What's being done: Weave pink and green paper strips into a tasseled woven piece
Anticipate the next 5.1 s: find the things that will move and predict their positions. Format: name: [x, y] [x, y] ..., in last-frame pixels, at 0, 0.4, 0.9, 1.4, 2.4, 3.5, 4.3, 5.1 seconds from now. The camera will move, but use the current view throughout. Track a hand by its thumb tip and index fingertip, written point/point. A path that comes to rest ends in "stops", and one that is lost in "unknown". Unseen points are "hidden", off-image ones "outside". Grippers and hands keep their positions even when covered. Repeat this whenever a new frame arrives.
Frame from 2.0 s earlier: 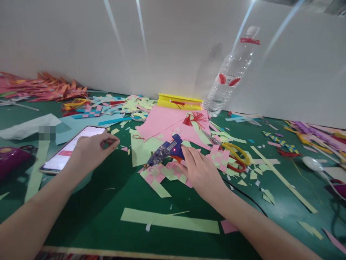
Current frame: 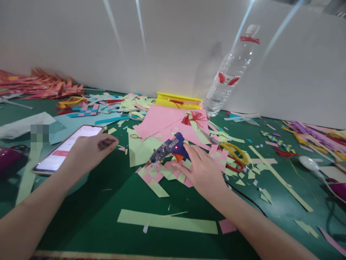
blue hot glue gun: [172, 147] [194, 135] [243, 122] [240, 125] hidden [243, 127] stops
pink and green woven paper piece: [172, 171] [172, 171] [172, 171] [172, 171] [172, 171] [182, 166] [183, 166] [181, 168]
red string loop: [134, 136] [134, 136] [137, 136] [136, 140] [133, 151] [135, 169] [138, 149] [153, 151]
left hand: [115, 143]/[114, 144] [127, 140]/[131, 138] [132, 136]/[133, 136] [127, 134]/[128, 135] [129, 152]/[132, 149] [127, 169]/[131, 171] [132, 150]/[131, 150] [146, 152]/[147, 153]
right hand: [173, 164]/[181, 146] [193, 143]/[200, 135] [240, 126]/[248, 127] [239, 127]/[250, 131] [229, 132]/[228, 127] [223, 149]/[218, 148] [218, 150]/[215, 147] [192, 143]/[189, 144]

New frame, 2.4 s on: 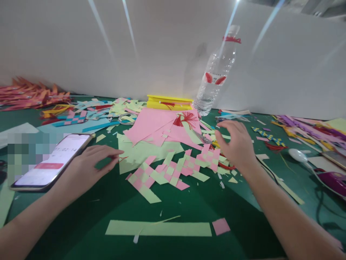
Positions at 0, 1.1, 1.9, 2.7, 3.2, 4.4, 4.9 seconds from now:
red string loop: [122, 158] [125, 177] [126, 156] [140, 157] [125, 169] [127, 179] [127, 179]
left hand: [117, 159]/[121, 156] [115, 177]/[121, 179] [119, 157]/[119, 158] [133, 158]/[135, 159] [118, 169]/[121, 169] [120, 177]/[124, 175] [121, 177]/[124, 177]
right hand: [218, 132]/[216, 127] [213, 149]/[208, 148] [208, 150]/[205, 148] [182, 145]/[179, 146] [207, 149]/[201, 149] [210, 150]/[204, 150] [210, 150]/[204, 150]

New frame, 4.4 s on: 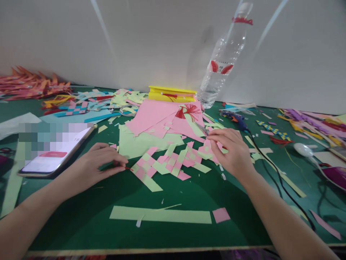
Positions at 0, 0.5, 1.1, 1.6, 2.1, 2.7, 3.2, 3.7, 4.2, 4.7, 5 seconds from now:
red and yellow handled scissors: [207, 132] [207, 132] [207, 132] [207, 132] [207, 132] [224, 135] [208, 142] [187, 151] [190, 151] [201, 150] [210, 147]
pink and green woven paper piece: [175, 160] [175, 160] [176, 160] [175, 160] [174, 161] [174, 161] [174, 161] [155, 168] [179, 163] stops
red string loop: [129, 168] [129, 168] [130, 169] [129, 168] [128, 168] [128, 167] [128, 167] [121, 165] [118, 166] stops
left hand: [122, 166]/[126, 165] [123, 166]/[126, 166] [122, 168]/[126, 170] [121, 167]/[126, 169] [119, 165]/[124, 166] [119, 165]/[124, 167] [120, 164]/[125, 167] [119, 165]/[124, 166] [102, 146]/[107, 145] [121, 150]/[124, 148] [147, 152]/[146, 151]
right hand: [212, 142]/[207, 141] [213, 142]/[206, 142] [213, 141]/[207, 141] [216, 140]/[210, 140] [239, 132]/[239, 133] [228, 137]/[228, 139] unknown

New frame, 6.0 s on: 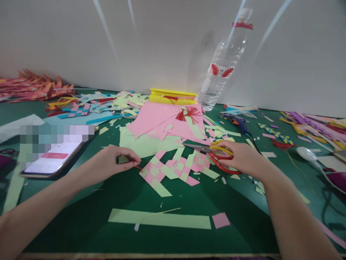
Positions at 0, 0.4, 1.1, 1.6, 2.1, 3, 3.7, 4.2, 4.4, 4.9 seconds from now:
red and yellow handled scissors: [211, 150] [218, 140] [178, 166] [177, 171] [177, 171] [178, 171] [179, 172] [184, 171] [185, 166] [208, 147]
left hand: [137, 163]/[139, 164] [127, 167]/[130, 168] [126, 169]/[128, 173] [126, 169]/[127, 174] [126, 170]/[127, 174] [124, 171]/[129, 176] [124, 169]/[130, 174] [125, 168]/[129, 175] [124, 169]/[130, 173] [121, 165]/[127, 168]
right hand: [220, 158]/[213, 149] [222, 149]/[223, 138] [188, 173]/[183, 158] [188, 177]/[182, 164] [189, 177]/[181, 164] [189, 177]/[184, 163] [189, 177]/[184, 165] [192, 178]/[187, 166] [193, 176]/[189, 163] [214, 155]/[211, 143]

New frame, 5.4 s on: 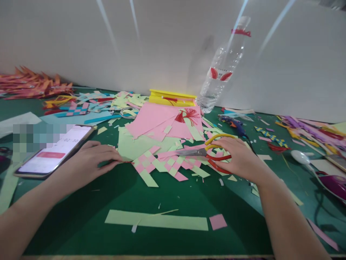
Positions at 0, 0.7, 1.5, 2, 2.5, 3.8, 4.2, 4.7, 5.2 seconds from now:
red and yellow handled scissors: [206, 151] [214, 138] [235, 129] [237, 128] hidden [221, 143] stops
pink and green woven paper piece: [171, 162] [170, 162] [155, 157] [158, 155] [148, 156] [143, 152] [144, 152] [144, 152] [142, 150]
red string loop: [128, 162] [126, 161] [96, 139] stops
red tassel: [180, 117] [180, 117] [180, 117] [180, 117] [180, 117] [180, 117] [179, 118] [174, 115] [183, 141]
red tassel: [191, 114] [191, 114] [191, 114] [191, 114] [191, 114] [191, 114] [183, 119] [181, 118] [201, 144]
left hand: [115, 160]/[123, 161] [114, 158]/[118, 160] [96, 142]/[101, 135] [150, 192]/[162, 167] [147, 176]/[150, 160] [166, 178]/[170, 176] [165, 176]/[170, 179] [165, 178]/[168, 182] [162, 172]/[171, 166]
right hand: [214, 158]/[208, 147] [219, 146]/[221, 136] [228, 137]/[236, 130] [230, 135]/[237, 131] unknown

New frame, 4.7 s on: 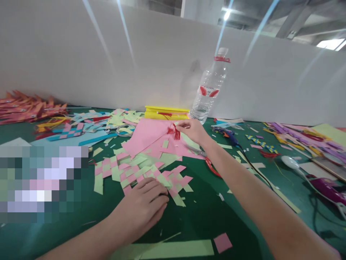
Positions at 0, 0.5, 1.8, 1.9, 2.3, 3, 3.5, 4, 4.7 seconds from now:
pink and green woven paper piece: [143, 173] [141, 171] [149, 178] [149, 178] [144, 173] stops
red tassel: [170, 131] [181, 159] [155, 129] stops
red tassel: [177, 134] [199, 161] [212, 164] [209, 170] [201, 182] [197, 181] [193, 183] [198, 182] [204, 180]
left hand: [166, 200]/[169, 204] [162, 194]/[171, 186] [156, 145]/[150, 129] [162, 166]/[163, 153] [176, 201]/[182, 195] [171, 200]/[179, 199] [170, 202]/[178, 194] stops
right hand: [176, 128]/[176, 129] [197, 153]/[197, 154] [202, 163]/[202, 164] [202, 169]/[200, 169] [198, 180]/[195, 183] [195, 182]/[191, 181] [195, 182]/[190, 184] [194, 184]/[188, 185] [199, 176]/[194, 175]

